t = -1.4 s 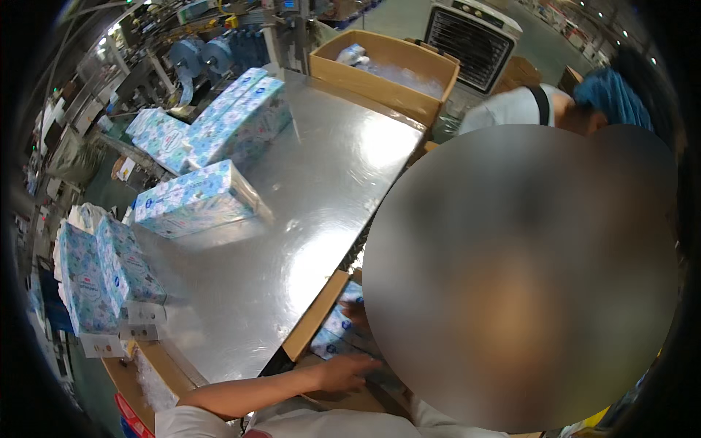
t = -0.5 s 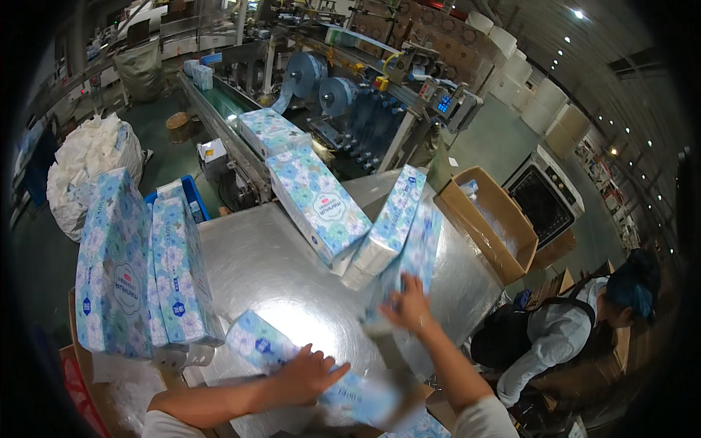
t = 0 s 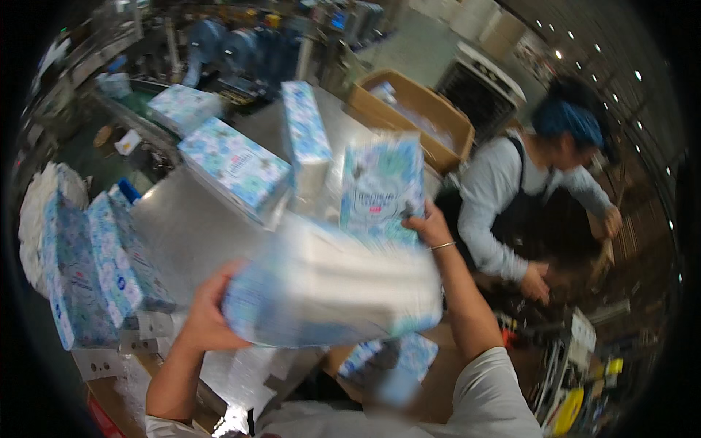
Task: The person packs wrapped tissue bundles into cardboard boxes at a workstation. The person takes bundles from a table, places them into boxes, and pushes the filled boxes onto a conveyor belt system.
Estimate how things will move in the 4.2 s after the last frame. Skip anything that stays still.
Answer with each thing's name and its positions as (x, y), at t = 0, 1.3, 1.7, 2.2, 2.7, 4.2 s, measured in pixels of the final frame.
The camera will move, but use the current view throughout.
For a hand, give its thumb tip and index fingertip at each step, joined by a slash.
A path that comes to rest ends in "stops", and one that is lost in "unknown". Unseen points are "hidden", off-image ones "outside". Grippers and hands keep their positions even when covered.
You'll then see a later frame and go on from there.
cardboard box: (400, 372) (400, 372) (400, 372) (400, 372) (491, 369) (552, 367)
blue floral tissue bundle: (329, 287) hidden (398, 360) (398, 360) (398, 360) hidden
blue floral tissue bundle: (383, 192) (225, 194) (434, 245) (407, 326) (432, 341) hidden
left hand: (263, 333)/(254, 273) (223, 225)/(220, 234) (316, 334)/(313, 324) (378, 342)/(385, 317) (380, 332)/(374, 319) (499, 336)/(496, 322)
right hand: (405, 222)/(407, 199) (259, 210)/(264, 216) (400, 330)/(406, 294) (428, 364)/(439, 343) (459, 377)/(462, 376) (507, 363)/(515, 358)

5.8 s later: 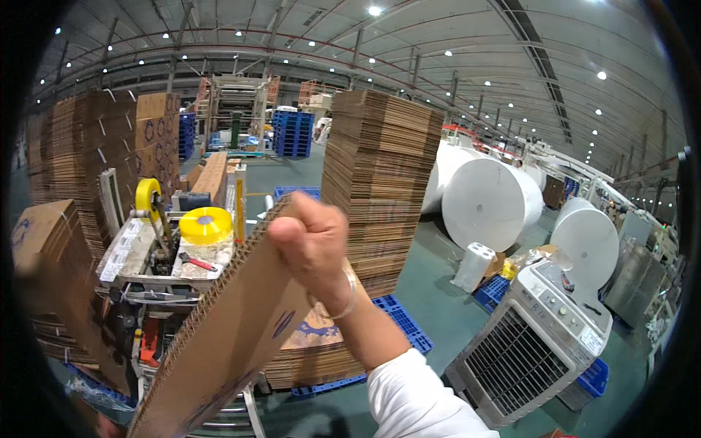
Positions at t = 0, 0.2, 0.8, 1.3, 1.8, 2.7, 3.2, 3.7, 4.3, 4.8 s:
cardboard box: (225, 334) (195, 407) outside outside outside outside outside outside hidden hidden
right hand: (266, 236)/(272, 230) (203, 312)/(213, 300) (181, 398)/(180, 380) outside outside (187, 397)/(186, 400) (204, 414)/(192, 406) outside/(172, 437) unknown

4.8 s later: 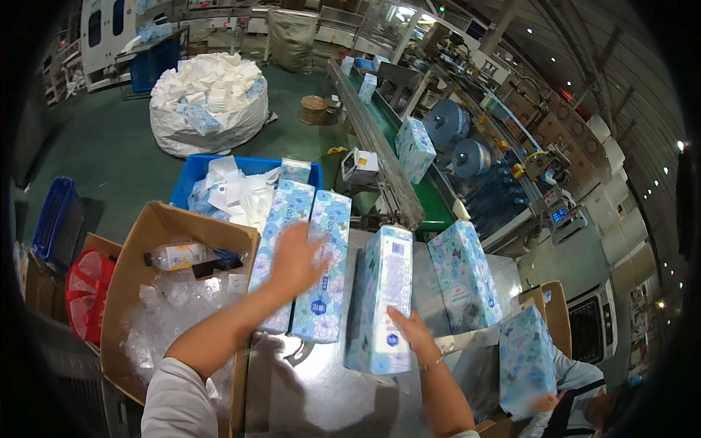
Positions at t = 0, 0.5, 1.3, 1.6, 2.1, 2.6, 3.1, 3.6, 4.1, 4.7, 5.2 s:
blue floral tissue bundle: (383, 298) (384, 321) (550, 432) hidden outside outside hidden hidden hidden hidden hidden
blue floral tissue bundle: (323, 266) (344, 323) (501, 422) outside hidden hidden hidden hidden hidden hidden hidden
blue floral tissue bundle: (280, 254) (296, 329) (416, 354) outside hidden hidden hidden hidden hidden hidden hidden
blue floral tissue bundle: hidden hidden hidden (479, 306) (479, 306) (479, 306) (479, 306) (475, 305) (428, 373) outside hidden
blue floral tissue bundle: hidden hidden hidden (492, 284) (492, 284) (492, 284) (492, 284) (466, 257) (419, 370) outside hidden
left hand: (325, 264)/(319, 240) (298, 318)/(287, 297) outside outside outside outside outside/(425, 430) (431, 285)/(435, 245) (394, 383)/(372, 354) outside (184, 324)/(175, 316)
right hand: (389, 313)/(400, 300) (388, 335)/(383, 317) outside unknown

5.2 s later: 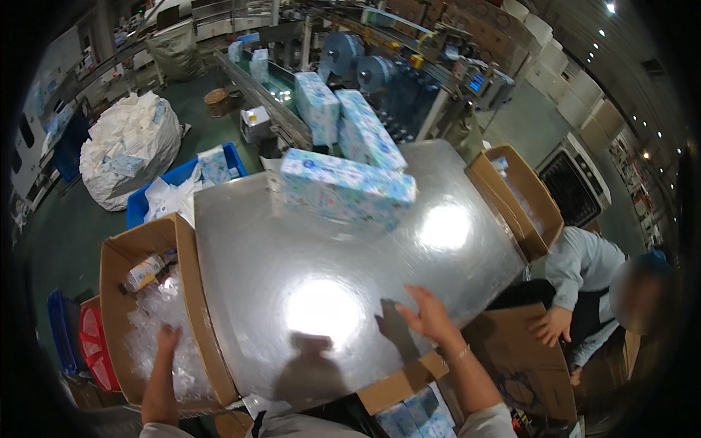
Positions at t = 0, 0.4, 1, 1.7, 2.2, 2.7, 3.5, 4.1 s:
cardboard box: (411, 405) (411, 405) (411, 405) (411, 405) (411, 405) (447, 427) (449, 432) (493, 437)
blue floral tissue bundle: (345, 188) (353, 194) (406, 277) (454, 399) (451, 402) (460, 412) hidden hidden
clear plastic hook: hidden (203, 343) (235, 332) hidden hidden hidden hidden hidden
left hand: (187, 327)/(179, 325) (209, 347)/(203, 346) (237, 326)/(230, 315) (416, 407)/(426, 392) (429, 395)/(437, 369) (423, 364)/(412, 355) (431, 416)/(442, 387) (476, 421)/(476, 406)
right hand: (404, 310)/(412, 288) (375, 210)/(386, 171) (452, 314)/(455, 285) (451, 426)/(480, 410) outside/(472, 424) outside outside (508, 436)/(518, 436)

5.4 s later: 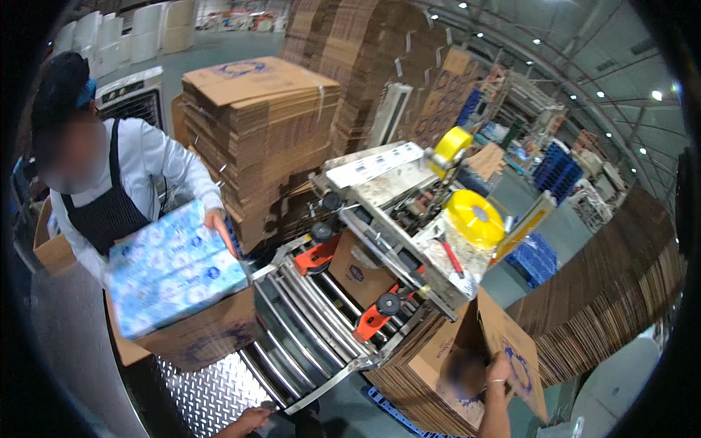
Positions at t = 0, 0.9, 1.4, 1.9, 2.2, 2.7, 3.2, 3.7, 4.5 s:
cardboard box: (512, 353) (286, 418) outside (305, 433) (280, 431) (280, 435) (265, 412) (232, 430) outside
left hand: (269, 413)/(269, 417) (155, 415)/(150, 393) outside/(133, 429) outside outside outside/(172, 418) (171, 430)/(185, 423) (160, 427)/(145, 405) unknown
right hand: (491, 363)/(494, 358) (523, 334)/(517, 316) (422, 404)/(443, 377) outside/(372, 426) outside (319, 425)/(324, 403) (374, 420)/(367, 416) (324, 424)/(329, 402) (115, 372)/(117, 360)

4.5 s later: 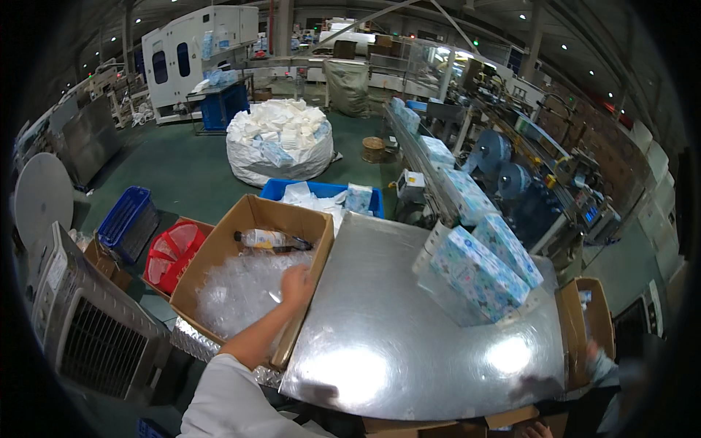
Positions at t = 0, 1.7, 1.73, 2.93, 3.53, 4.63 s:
clear plastic hook: hidden (273, 318) (271, 319) (263, 319) (439, 436) outside
left hand: (318, 280)/(314, 273) (276, 322)/(274, 323) (277, 323)/(275, 323) (264, 318)/(261, 318) (437, 426)/(436, 425) unknown
right hand: (515, 423)/(517, 420) (545, 358)/(544, 347) (545, 359)/(543, 347) outside/(518, 427) outside outside

